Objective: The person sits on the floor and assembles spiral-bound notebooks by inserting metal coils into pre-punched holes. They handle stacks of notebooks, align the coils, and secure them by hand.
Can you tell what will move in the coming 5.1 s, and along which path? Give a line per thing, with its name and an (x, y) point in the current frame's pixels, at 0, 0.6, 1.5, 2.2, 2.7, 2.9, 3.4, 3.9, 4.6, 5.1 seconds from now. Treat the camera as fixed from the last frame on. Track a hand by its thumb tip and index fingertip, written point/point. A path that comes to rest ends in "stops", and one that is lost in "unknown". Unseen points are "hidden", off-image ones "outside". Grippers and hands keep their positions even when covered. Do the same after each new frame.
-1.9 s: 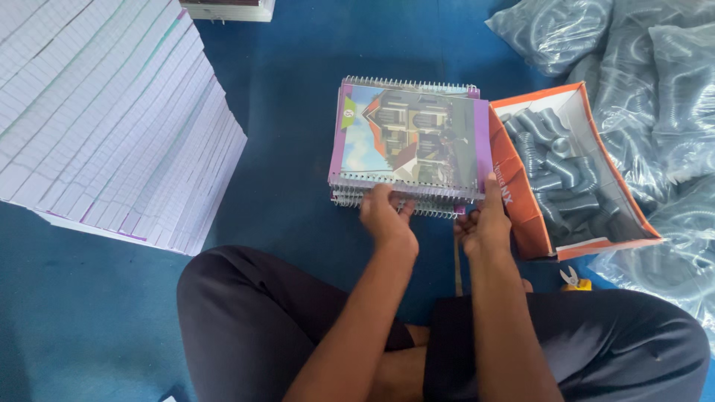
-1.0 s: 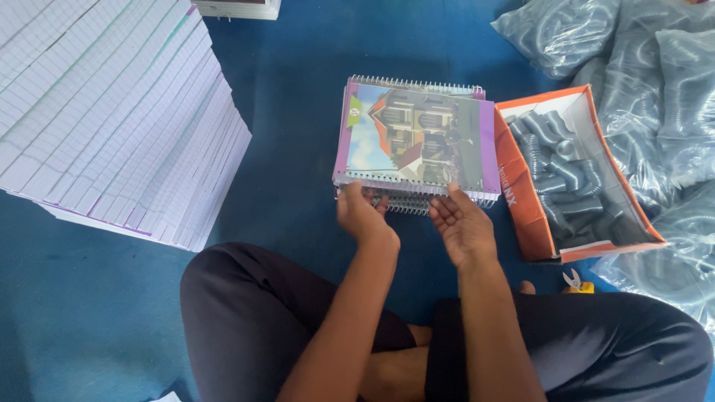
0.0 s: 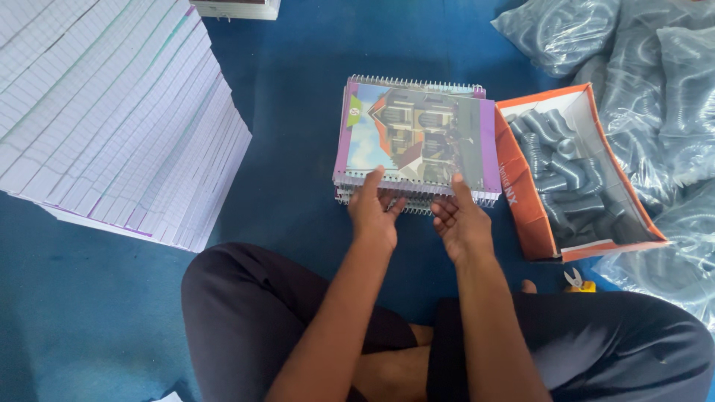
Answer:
purple spiral notebook with house cover: (417, 135) (420, 137) (415, 134) (416, 137) (411, 132) (407, 127) stops
left hand: (379, 171)/(377, 171) (400, 182)/(406, 200) (461, 207)/(462, 191) (474, 201)/(479, 188) (465, 193)/(474, 174) (458, 192)/(468, 170) (468, 187)/(478, 174) (473, 193)/(470, 178) (475, 203)/(474, 197) (474, 184)/(469, 180)
right hand: (458, 177)/(446, 196) (478, 190)/(468, 194) (489, 208)/(482, 200) (485, 199)/(482, 209) (483, 200)/(480, 190) (476, 193)/(471, 187) (472, 192)/(465, 189) (476, 193)/(471, 191) (478, 186)/(471, 183) (476, 186)/(473, 178)

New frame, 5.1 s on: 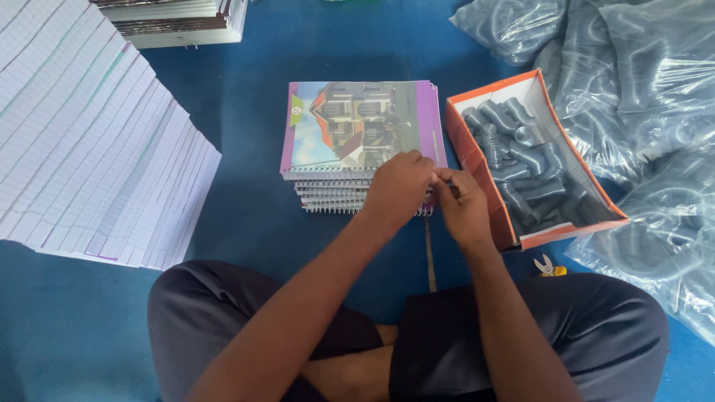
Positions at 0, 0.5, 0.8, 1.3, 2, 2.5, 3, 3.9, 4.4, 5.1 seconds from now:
left hand: (431, 178)/(425, 174) (433, 180)/(423, 172) (432, 174)/(427, 172) (434, 184)/(433, 181) (429, 184)/(431, 177) (434, 185)/(438, 179) (431, 189)/(437, 182) (418, 188)/(430, 175) (415, 189)/(429, 171) (397, 179)/(394, 168)
right hand: (435, 179)/(432, 172) (434, 176)/(432, 172) (436, 173)/(437, 172) (443, 174)/(439, 175) (437, 182)/(430, 179) (442, 180)/(435, 179) (447, 181)/(439, 179) (436, 177)/(434, 178) (439, 177)/(434, 179) (454, 175)/(445, 178)

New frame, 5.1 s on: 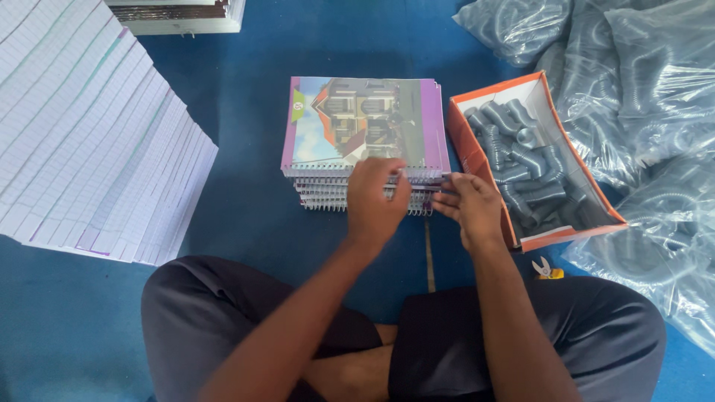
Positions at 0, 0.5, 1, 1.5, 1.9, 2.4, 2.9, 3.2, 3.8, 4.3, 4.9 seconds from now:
purple spiral notebook with house cover: (364, 124) (363, 127) (365, 132) (366, 132) (366, 131) (364, 132) (370, 133) (377, 133) (373, 133) (371, 134) (353, 149)
left hand: (402, 178)/(400, 166) (371, 166)/(378, 181) (372, 178)/(377, 186) (283, 170)/(296, 185) (285, 176)/(287, 177) (297, 174)/(290, 174) (301, 178)/(302, 181) (295, 174)/(309, 184) (329, 182)/(335, 188) (346, 172)/(341, 181) (317, 150)/(294, 132)
right hand: (458, 176)/(448, 178) (444, 179)/(441, 179) (430, 196)/(443, 158) (418, 198)/(429, 163) (445, 185)/(464, 172) (431, 171)/(415, 194) (439, 173)/(433, 181) (446, 173)/(442, 183) (440, 171)/(459, 161) (434, 184)/(463, 171) (424, 156)/(451, 138)

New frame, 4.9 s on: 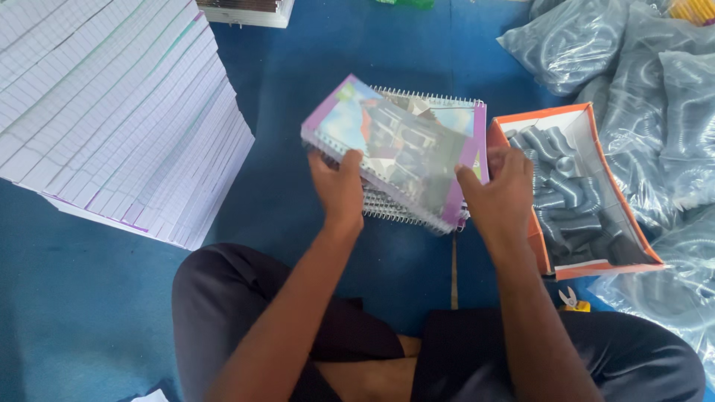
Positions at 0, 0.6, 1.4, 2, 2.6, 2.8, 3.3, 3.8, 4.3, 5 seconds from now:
purple spiral notebook with house cover: (391, 154) (396, 148) (387, 196) (391, 196) stops
left hand: (356, 152)/(334, 131) (394, 109)/(402, 89) (411, 170)/(428, 161) (452, 167)/(453, 144) (464, 159)/(456, 145) (464, 164)/(458, 149) (467, 163)/(472, 150) (468, 166)/(475, 155) (468, 170)/(469, 156) (464, 186)/(469, 174)
right hand: (461, 169)/(489, 155) (450, 122)/(506, 69) (456, 174)/(451, 163) (463, 173)/(457, 161) (463, 174)/(458, 165) (465, 173)/(478, 151) (469, 172)/(465, 164) (475, 171)/(469, 167) (478, 171)/(471, 167) (483, 164)/(473, 162)

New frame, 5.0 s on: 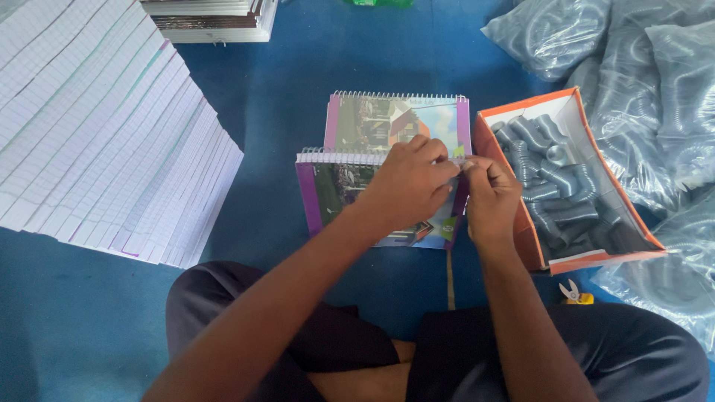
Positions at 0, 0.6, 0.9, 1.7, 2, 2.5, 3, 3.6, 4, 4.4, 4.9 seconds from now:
left hand: (450, 189)/(454, 176) (453, 153)/(454, 153) (455, 152)/(455, 151) (460, 157)/(461, 155) (456, 159)/(455, 154) (461, 160)/(461, 160) (456, 158)/(455, 157) (455, 186)/(465, 171) (447, 172)/(469, 151) (447, 176)/(464, 157) (445, 181)/(459, 161)

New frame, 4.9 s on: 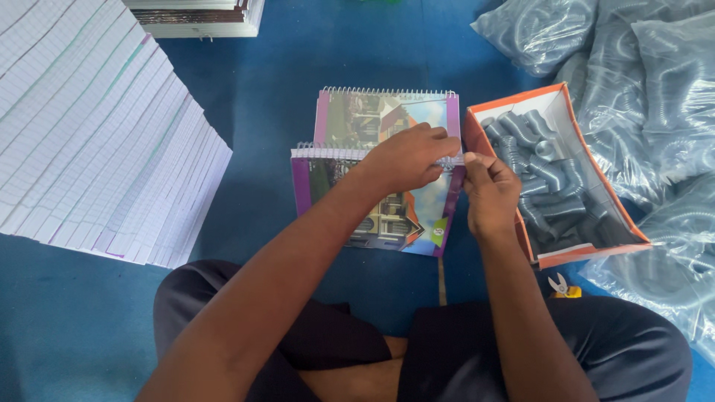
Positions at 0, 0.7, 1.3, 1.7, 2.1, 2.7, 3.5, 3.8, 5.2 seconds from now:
left hand: (438, 175)/(451, 155) (407, 155)/(402, 121) (323, 176)/(302, 151) (325, 174)/(299, 147) (409, 156)/(425, 137) (435, 168)/(453, 147) (434, 171)/(440, 149) (436, 168)/(439, 151) (353, 160)/(355, 121)
right hand: (471, 156)/(466, 161) (447, 179)/(452, 153) (446, 173)/(463, 146) (447, 169)/(465, 147) (444, 172)/(452, 146) (446, 168)/(458, 149) (461, 165)/(463, 158) (464, 161)/(462, 162) (447, 184)/(455, 159)

